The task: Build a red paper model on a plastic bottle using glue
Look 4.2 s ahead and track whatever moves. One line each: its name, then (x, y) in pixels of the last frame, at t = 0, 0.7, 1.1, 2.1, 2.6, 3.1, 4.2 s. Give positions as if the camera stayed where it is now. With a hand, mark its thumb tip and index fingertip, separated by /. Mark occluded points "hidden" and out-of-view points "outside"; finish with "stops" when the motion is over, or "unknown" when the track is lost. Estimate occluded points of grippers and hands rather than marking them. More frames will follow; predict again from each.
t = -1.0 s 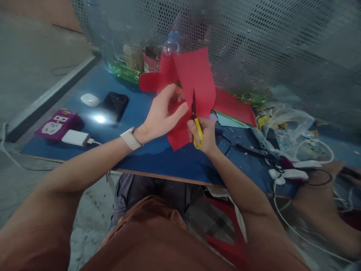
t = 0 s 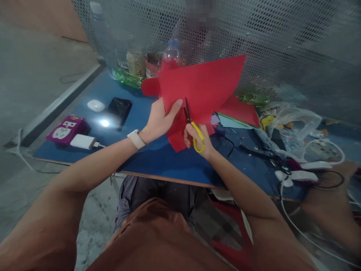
yellow-handled scissors: (191, 125) (194, 124) (193, 124) (194, 122) (195, 123) (196, 121) (203, 121)
large red paper sheet: (202, 90) (206, 94) (207, 94) (204, 99) (208, 102) (210, 106) (225, 111)
left hand: (181, 99)/(178, 101) (183, 99)/(182, 101) (183, 99)/(183, 104) (186, 103)/(185, 107) (188, 107)/(184, 112) (190, 110)/(180, 118) (188, 116)/(189, 116)
right hand: (183, 122)/(187, 139) (186, 122)/(191, 139) (184, 121)/(191, 141) (185, 120)/(190, 143) (185, 120)/(189, 143) (186, 119)/(191, 142) (193, 119)/(195, 141)

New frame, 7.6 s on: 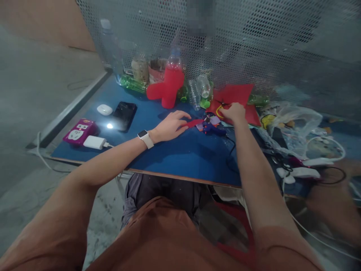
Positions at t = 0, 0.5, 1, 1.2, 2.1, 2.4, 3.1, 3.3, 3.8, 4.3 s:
small red paper rectangle: (193, 123) (187, 116) (185, 121) (182, 126) (184, 126) (185, 127) (182, 129) stops
left hand: (187, 126)/(187, 129) (185, 122)/(186, 119) (185, 110)/(182, 117) (184, 108)/(171, 120) (183, 119)/(182, 119) (183, 117)/(181, 121) (184, 118)/(181, 121) (183, 118)/(181, 121) stops
right hand: (220, 111)/(227, 110) (213, 98)/(218, 100) (186, 115)/(187, 115) (182, 120)/(183, 119) (182, 116)/(183, 118) (183, 117)/(183, 119) (183, 117)/(185, 120) (183, 118)/(184, 120) stops

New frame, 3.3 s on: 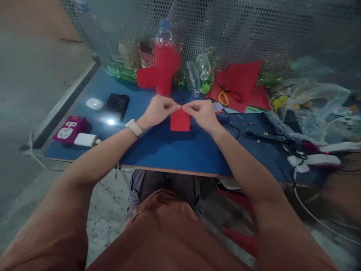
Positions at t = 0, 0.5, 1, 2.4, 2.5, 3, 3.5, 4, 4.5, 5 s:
left hand: (180, 106)/(178, 111) (179, 108)/(179, 112) (179, 109)/(178, 112) (147, 82)/(140, 77) (146, 82)/(140, 76) (145, 82)/(141, 70) (178, 107)/(172, 116) (179, 110)/(178, 114) (179, 111)/(177, 115) (179, 114)/(177, 118)
right hand: (179, 106)/(181, 109) (179, 108)/(179, 110) (178, 109)/(179, 110) (175, 113)/(175, 111) (175, 113)/(175, 111) (175, 113)/(175, 111) (177, 110)/(178, 109) (177, 111)/(179, 108) (178, 111)/(179, 109) (176, 75)/(179, 58)

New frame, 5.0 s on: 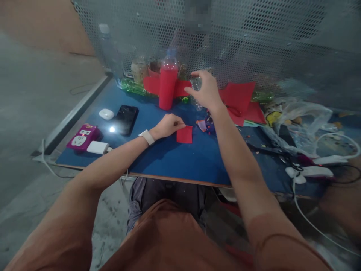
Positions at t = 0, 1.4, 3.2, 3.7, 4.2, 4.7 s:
small red paper rectangle: (184, 135) (180, 134) (180, 134) (181, 134) (183, 142) (179, 140)
left hand: (184, 126)/(182, 130) (173, 81)/(164, 76) (153, 82)/(155, 78) (175, 120)/(176, 121) (177, 133)/(179, 134) (176, 130)/(177, 132)
right hand: (182, 92)/(185, 78) (173, 91)/(176, 87) (175, 98)/(180, 85) (181, 128)/(178, 128) (182, 134)/(181, 134) (181, 131)/(181, 132)

